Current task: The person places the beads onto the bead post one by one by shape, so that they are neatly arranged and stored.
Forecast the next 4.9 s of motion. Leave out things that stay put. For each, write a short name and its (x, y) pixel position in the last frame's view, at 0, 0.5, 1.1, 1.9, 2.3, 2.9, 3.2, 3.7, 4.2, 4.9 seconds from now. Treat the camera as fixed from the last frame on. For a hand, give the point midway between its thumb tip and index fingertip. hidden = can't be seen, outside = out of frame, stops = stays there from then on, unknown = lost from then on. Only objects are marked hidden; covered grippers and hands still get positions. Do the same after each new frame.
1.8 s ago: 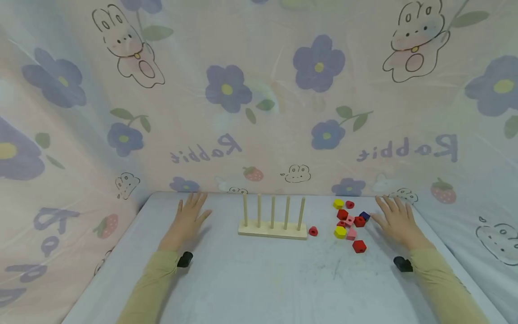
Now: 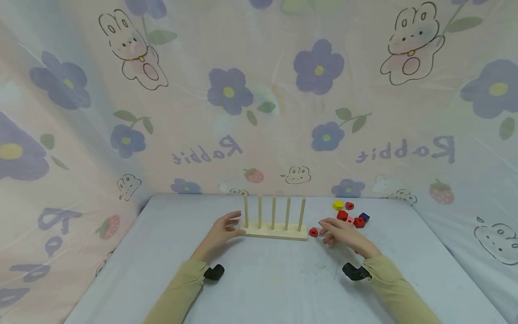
red heart-shaped bead: (313, 232) (313, 232) (313, 231) (315, 230) (321, 199) (272, 191) (257, 196) (253, 198) (253, 207) (253, 226)
left hand: (245, 224) (249, 224) (248, 226) (247, 229) (250, 230) stops
right hand: (323, 225) (315, 228) (314, 232) (317, 232) (322, 202) (274, 192) (259, 196) (254, 198) (256, 204) (256, 226)

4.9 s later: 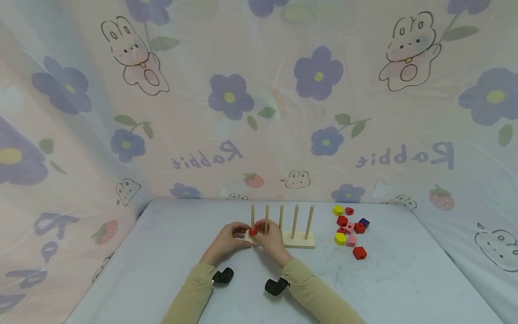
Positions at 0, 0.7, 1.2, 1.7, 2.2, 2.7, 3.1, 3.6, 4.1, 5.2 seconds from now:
red heart-shaped bead: (342, 230) (342, 230) (342, 230) (342, 230) (342, 230) (342, 230) (342, 230) (343, 222) (334, 218) (269, 196)
right hand: (255, 232) (272, 236) (318, 228) (348, 222) (347, 230) (344, 232) (344, 232) (344, 224) (336, 220) (269, 197)

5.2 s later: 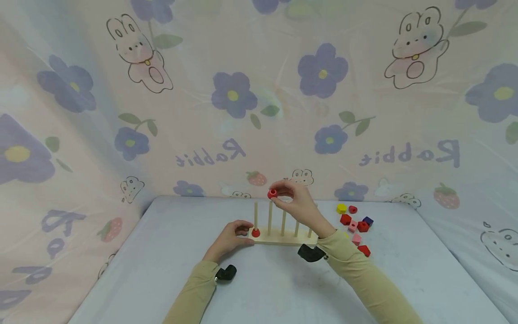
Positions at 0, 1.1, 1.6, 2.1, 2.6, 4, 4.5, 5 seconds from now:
red heart-shaped bead: (273, 193) (256, 213) (257, 228) stops
right hand: (273, 195) (259, 211) (258, 225) (263, 227) (282, 234) (355, 203) (354, 208) (352, 209)

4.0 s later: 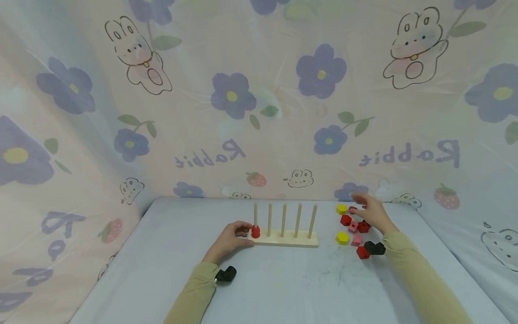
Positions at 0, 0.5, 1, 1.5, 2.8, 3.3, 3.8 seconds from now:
red heart-shaped bead: (353, 210) (353, 210) (354, 209) (354, 209) (353, 211) (354, 205) (342, 184)
right hand: (355, 204) (354, 209) (352, 210) (353, 213) (355, 217) (357, 205) (346, 182)

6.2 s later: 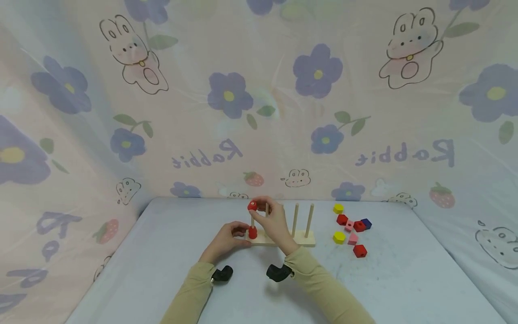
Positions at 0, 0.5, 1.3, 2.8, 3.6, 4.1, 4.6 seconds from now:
red heart-shaped bead: (253, 206) (253, 213) (253, 226) stops
right hand: (253, 206) (255, 212) (255, 225) (346, 229) (362, 244) (363, 249) (362, 242)

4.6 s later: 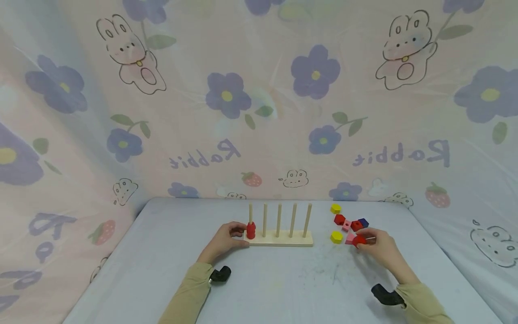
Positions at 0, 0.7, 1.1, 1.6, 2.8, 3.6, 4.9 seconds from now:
red cube bead: (359, 241) (321, 204) (288, 199) (267, 200) (264, 226) (264, 234) (265, 234)
right hand: (360, 242) (324, 206) (291, 201) (270, 202) (269, 228) (270, 231) (368, 211)

